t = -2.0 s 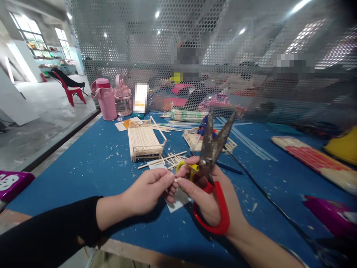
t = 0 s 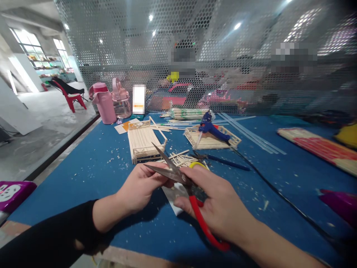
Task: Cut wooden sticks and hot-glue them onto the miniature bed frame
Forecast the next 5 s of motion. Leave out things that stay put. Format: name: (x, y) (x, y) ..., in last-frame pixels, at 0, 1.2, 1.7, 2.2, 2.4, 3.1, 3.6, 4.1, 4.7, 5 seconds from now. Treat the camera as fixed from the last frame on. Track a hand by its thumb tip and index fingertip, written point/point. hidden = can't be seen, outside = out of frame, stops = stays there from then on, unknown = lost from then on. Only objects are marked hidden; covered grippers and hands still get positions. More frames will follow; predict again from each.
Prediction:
scissors with red and yellow handles: (186, 183) (192, 174) (200, 166) (200, 171) (198, 172) (201, 174) (186, 182) (186, 182) (198, 167) (218, 171)
short wooden stick piece: (169, 173) (177, 178) (177, 176) (175, 180) (175, 179) (174, 170) (168, 167) (170, 167) (172, 169) (175, 180)
left hand: (176, 175)/(176, 177) (178, 177)/(180, 181) (183, 181)/(186, 177) (176, 182)/(176, 185) (175, 181)/(178, 183) (180, 170)/(175, 177) (173, 165)/(171, 165) (176, 168)/(175, 168) (173, 170)/(175, 175) (172, 178)/(175, 182)
right hand: (173, 199)/(174, 173) (174, 179)/(175, 172) (181, 174)/(179, 161) (176, 177)/(182, 163) (176, 176)/(180, 165) (179, 178)/(184, 162) (169, 193)/(172, 170) (170, 195)/(173, 171) (184, 173)/(189, 161) (221, 177)/(217, 167)

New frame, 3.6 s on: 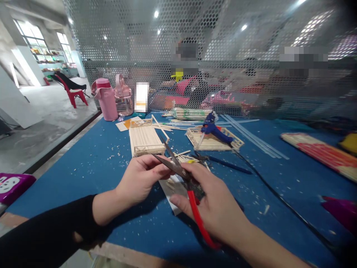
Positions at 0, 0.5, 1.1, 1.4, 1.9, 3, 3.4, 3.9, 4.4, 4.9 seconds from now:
scissors with red and yellow handles: (187, 182) (188, 183) (200, 168) (220, 173) (215, 166) (194, 163) (201, 164) (199, 145) (194, 162) (216, 156)
short wooden stick piece: (170, 166) (172, 166) (174, 169) (175, 180) (170, 181) hidden hidden hidden hidden hidden
thin wooden stick: hidden hidden hidden hidden (164, 164) (176, 167) (182, 173) (169, 132) (178, 152) (183, 161)
left hand: (175, 165)/(173, 164) (178, 168)/(177, 167) (175, 170)/(176, 175) (172, 178)/(175, 182) (160, 172)/(163, 172) (173, 167)/(173, 166) (178, 176)/(181, 174) (171, 131)/(170, 128) (181, 150)/(177, 152) (182, 160)/(187, 161)
right hand: (170, 192)/(174, 170) (170, 194)/(174, 170) (185, 173)/(190, 161) (223, 179)/(218, 168) (215, 173)/(211, 158) (179, 173)/(187, 155) (183, 173)/(189, 158) (181, 150)/(184, 138) (176, 164)/(177, 154) (188, 158)/(193, 145)

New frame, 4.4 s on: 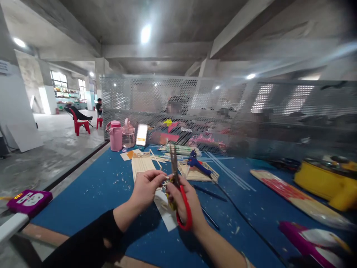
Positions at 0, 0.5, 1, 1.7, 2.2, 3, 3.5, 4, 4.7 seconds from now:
scissors with red and yellow handles: (177, 184) (188, 180) (190, 179) (189, 185) (171, 194) stops
thin wooden stick: (167, 176) (170, 183) (170, 182) (168, 186) (163, 173) (161, 176) stops
left hand: (168, 175)/(167, 177) (170, 183)/(174, 184) (167, 180)/(171, 177) (175, 183)/(171, 195) (166, 172)/(165, 177) (162, 176)/(166, 176) (165, 173)/(164, 183) (162, 176)/(165, 182) (164, 175)/(162, 187)
right hand: (165, 184)/(167, 178) (172, 179)/(176, 173) (173, 179)/(178, 170) (171, 186)/(177, 173) (158, 197)/(158, 183) (159, 194)/(161, 181) (162, 193)/(162, 184) (164, 196)/(161, 187) (172, 201)/(162, 185)

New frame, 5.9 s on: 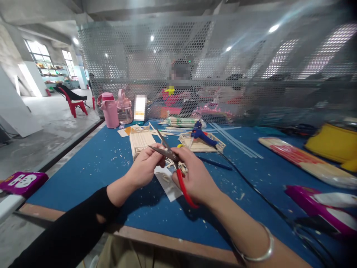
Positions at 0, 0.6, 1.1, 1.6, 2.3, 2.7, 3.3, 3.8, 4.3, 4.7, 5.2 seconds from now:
scissors with red and yellow handles: (176, 162) (177, 161) (178, 161) (178, 163) (178, 164) (193, 153) (189, 154) (188, 151) (184, 155) (192, 150) (193, 153)
thin wooden stick: (164, 152) (165, 153) (165, 153) (165, 155) (164, 149) (169, 156) stops
left hand: (166, 148)/(164, 157) (168, 149)/(165, 162) (168, 151)/(164, 162) (168, 149)/(164, 162) (166, 145)/(164, 157) (170, 153)/(161, 164) (170, 151)/(166, 166) (177, 157)/(178, 154) (170, 161)/(170, 164) (176, 160)/(174, 165) (178, 159)/(176, 165)
right hand: (176, 173)/(166, 155) (180, 173)/(168, 153) (178, 172)/(169, 152) (180, 171)/(170, 157) (176, 170)/(165, 160) (173, 158)/(176, 142) (169, 159)/(177, 142) (173, 154)/(176, 149) (165, 158)/(177, 148) (170, 156)/(183, 144) (173, 159)/(183, 145)

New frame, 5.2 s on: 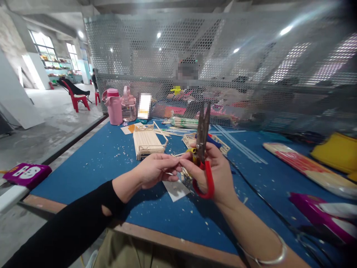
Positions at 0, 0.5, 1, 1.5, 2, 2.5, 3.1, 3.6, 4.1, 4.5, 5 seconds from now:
scissors with red and yellow handles: (201, 155) (183, 161) (182, 162) (183, 163) (182, 160) (185, 164) stops
thin wooden stick: (178, 156) (169, 145) (171, 150) (172, 151) (170, 149) (171, 152) (169, 151) (169, 149) (170, 152) stops
left hand: (185, 160)/(182, 166) (174, 144)/(172, 148) (176, 149)/(172, 149) (176, 151)/(175, 153) (173, 148)/(173, 152) (175, 151)/(174, 155) (173, 150)/(171, 152) (172, 147)/(171, 157) (177, 151)/(174, 155) stops
right hand: (180, 159)/(191, 146) (168, 168)/(172, 153) (167, 172)/(172, 152) (168, 172)/(173, 155) (169, 170)/(173, 153) (170, 173)/(175, 156) (167, 173)/(172, 156) (169, 168)/(171, 158) (168, 173)/(173, 158) (169, 169)/(172, 160) (170, 170)/(173, 158)

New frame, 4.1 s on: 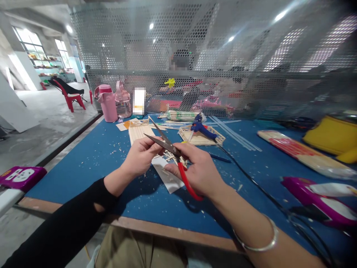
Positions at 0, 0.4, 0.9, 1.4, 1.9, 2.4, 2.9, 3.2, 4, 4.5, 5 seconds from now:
scissors with red and yellow handles: (177, 156) (178, 156) (178, 156) (194, 144) (192, 143) (189, 144) (190, 145) (194, 144) (178, 151) (175, 155) (175, 155)
thin wooden stick: (163, 144) (162, 144) (163, 145) (172, 150) (173, 150) (171, 146) (171, 149) (170, 149) (167, 140) stops
left hand: (170, 143)/(167, 147) (166, 140)/(164, 149) (168, 141)/(166, 149) (173, 150)/(176, 150) (174, 152)/(176, 152) (171, 146)/(175, 148) (172, 151)/(172, 152) (172, 144)/(171, 155) (169, 138)/(167, 141) stops
right hand: (162, 166)/(168, 150) (164, 162)/(167, 153) (164, 162)/(167, 151) (175, 147)/(179, 138) (175, 147)/(178, 138) (173, 146)/(175, 134) (172, 148)/(177, 138) (173, 150)/(181, 138) (163, 160)/(167, 145) (159, 165)/(164, 145) (159, 166)/(164, 146)

